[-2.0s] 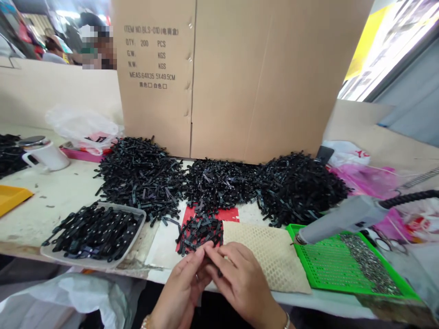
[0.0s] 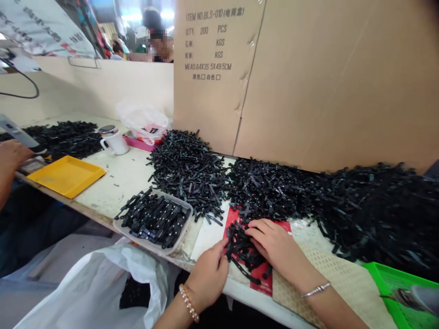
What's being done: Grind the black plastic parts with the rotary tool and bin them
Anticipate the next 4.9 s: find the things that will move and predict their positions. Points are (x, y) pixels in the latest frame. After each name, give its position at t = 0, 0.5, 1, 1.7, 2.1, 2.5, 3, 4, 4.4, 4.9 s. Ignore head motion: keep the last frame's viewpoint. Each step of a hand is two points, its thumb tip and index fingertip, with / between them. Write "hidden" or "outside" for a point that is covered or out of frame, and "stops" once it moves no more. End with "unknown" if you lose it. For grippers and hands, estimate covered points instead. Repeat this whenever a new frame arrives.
black plastic linkage part: (226, 249) (224, 249) (240, 271) (268, 285) (269, 284) (221, 250) (223, 254) (269, 281) (279, 307) (292, 318)
left hand: (226, 257)/(230, 240) (240, 252)/(236, 241) (245, 278)/(246, 265) (274, 294)/(270, 294) (278, 287)/(274, 301) (222, 247)/(223, 251) (228, 245)/(230, 247) (272, 278)/(275, 296) (291, 307)/(290, 315) outside
right hand: (254, 237)/(246, 235) (261, 245)/(252, 241) (277, 288)/(267, 272) (294, 315)/(278, 297) (291, 313)/(273, 294) (247, 266)/(237, 240) (253, 234)/(241, 223) (284, 258)/(276, 269) (286, 283)/(277, 278) (303, 296)/(294, 285)

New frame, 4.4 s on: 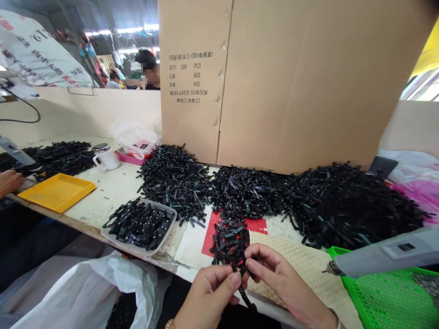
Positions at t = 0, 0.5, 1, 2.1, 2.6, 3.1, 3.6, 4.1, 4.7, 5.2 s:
black plastic linkage part: (239, 281) (247, 287) (245, 288) (246, 284) (248, 282) (240, 277) (232, 268) (181, 262) (186, 260) (186, 256)
left hand: (243, 275)/(250, 288) (254, 290)/(260, 302) (254, 289)/(256, 300) (256, 278)/(256, 292) (255, 275)/(256, 291) (247, 273)/(242, 274) (230, 262)/(227, 264) (183, 253)/(179, 259) (186, 250)/(185, 258) (186, 246)/(184, 256)
right hand: (246, 261)/(243, 261) (254, 266)/(253, 263) (253, 266)/(250, 264) (249, 263)/(245, 248) (249, 261)/(247, 249) (246, 264)/(251, 256) (235, 284)/(235, 270) (202, 229)/(198, 224) (199, 216)/(193, 209) (193, 208)/(195, 202)

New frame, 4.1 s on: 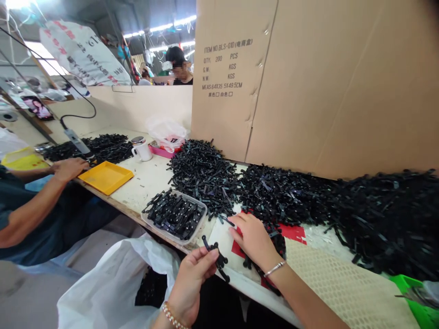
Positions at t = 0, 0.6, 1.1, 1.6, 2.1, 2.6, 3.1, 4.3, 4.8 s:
black plastic linkage part: (216, 258) (219, 256) (219, 252) (220, 252) (222, 245) (227, 238) stops
left hand: (219, 249)/(213, 254) (220, 247)/(216, 254) (220, 242)/(215, 251) (220, 242)/(217, 251) (222, 236)/(221, 240) (230, 233)/(229, 236) (231, 234)/(229, 237) (233, 236)/(232, 241) (232, 236)/(231, 242)
right hand: (234, 227)/(228, 221) (229, 214)/(223, 206) (224, 204)/(225, 199) (227, 208)/(225, 201) (229, 199)/(224, 192) (227, 194)/(223, 189) (217, 190)/(212, 188) (212, 185)/(217, 176) (224, 178)/(224, 173)

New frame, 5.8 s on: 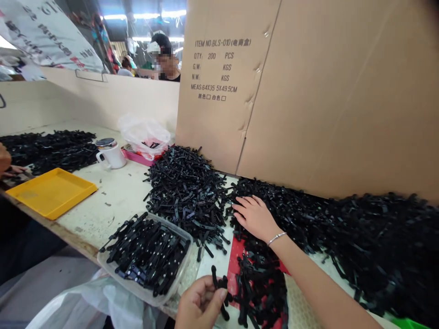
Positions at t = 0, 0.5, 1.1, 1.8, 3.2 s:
right hand: (237, 211)/(233, 206) (230, 212)/(226, 209) (231, 208)/(226, 208) (235, 196)/(226, 193) (218, 194)/(213, 190)

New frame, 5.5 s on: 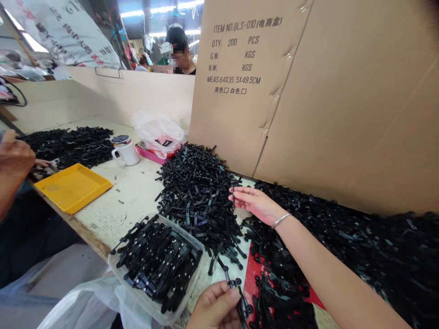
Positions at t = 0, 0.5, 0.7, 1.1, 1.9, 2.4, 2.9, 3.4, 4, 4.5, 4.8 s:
right hand: (233, 194)/(230, 191) (226, 192)/(221, 186) (236, 194)/(229, 190) (225, 197)/(217, 190) (239, 199)/(237, 199) (224, 190)/(216, 189) (240, 207)/(235, 209) (233, 198)/(228, 196) (235, 195)/(231, 190) (228, 206)/(227, 203) (230, 205)/(229, 203)

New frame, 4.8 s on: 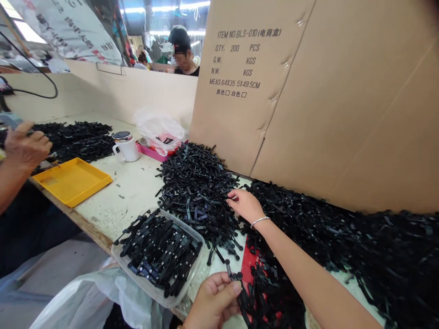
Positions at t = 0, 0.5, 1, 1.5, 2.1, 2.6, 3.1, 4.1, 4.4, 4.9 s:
black plastic linkage part: (237, 281) (246, 325) (206, 317) outside outside (237, 321) outside outside outside outside
left hand: (241, 283)/(232, 285) outside/(244, 323) (205, 314)/(196, 305) (231, 328)/(219, 323) (237, 324)/(229, 321) (240, 312)/(229, 316) outside outside outside outside
right hand: (228, 201)/(227, 198) (247, 237)/(243, 228) (242, 316)/(232, 294) (254, 310)/(248, 294) (222, 247)/(215, 239) (247, 268)/(241, 252) outside outside outside outside

